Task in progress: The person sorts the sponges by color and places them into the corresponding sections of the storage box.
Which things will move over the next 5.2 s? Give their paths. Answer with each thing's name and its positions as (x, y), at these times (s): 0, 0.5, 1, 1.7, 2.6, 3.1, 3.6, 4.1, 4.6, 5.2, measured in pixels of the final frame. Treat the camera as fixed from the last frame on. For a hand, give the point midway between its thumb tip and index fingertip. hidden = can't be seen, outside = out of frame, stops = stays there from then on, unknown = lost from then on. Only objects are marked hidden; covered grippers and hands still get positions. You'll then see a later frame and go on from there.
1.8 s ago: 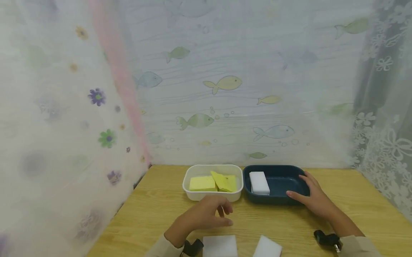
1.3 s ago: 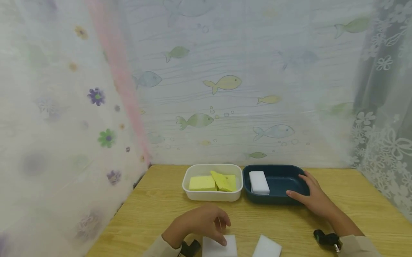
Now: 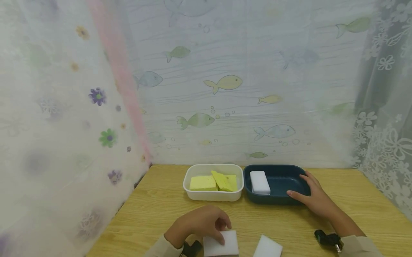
white sponge: (221, 243) (222, 239) (225, 234) (239, 209) (257, 189) (263, 183) (268, 178) (275, 178) (278, 179) (279, 182)
left hand: (225, 236) (226, 231) (229, 225) (238, 200) (250, 181) (256, 175) (260, 172) (266, 173) (269, 174) (271, 179)

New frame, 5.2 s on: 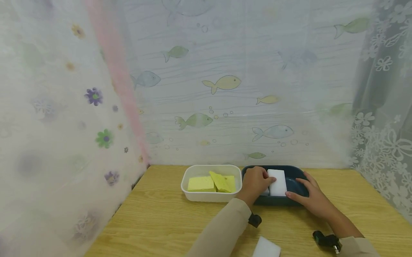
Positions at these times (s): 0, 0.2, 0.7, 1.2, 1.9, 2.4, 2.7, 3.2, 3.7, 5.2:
left hand: (269, 180) (270, 182) (270, 183) (270, 183) (271, 183) (271, 183) (268, 190) (263, 203) (266, 233) (258, 243)

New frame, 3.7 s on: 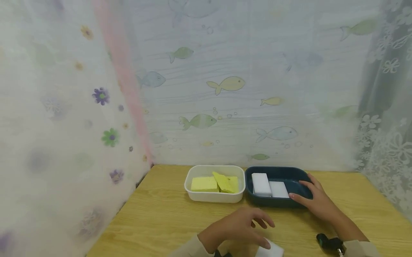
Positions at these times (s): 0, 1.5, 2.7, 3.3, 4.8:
white sponge: (270, 251) (265, 249) (265, 245) (267, 234) (272, 178)
left hand: (269, 234) (261, 244) (260, 240) (260, 224) (262, 172)

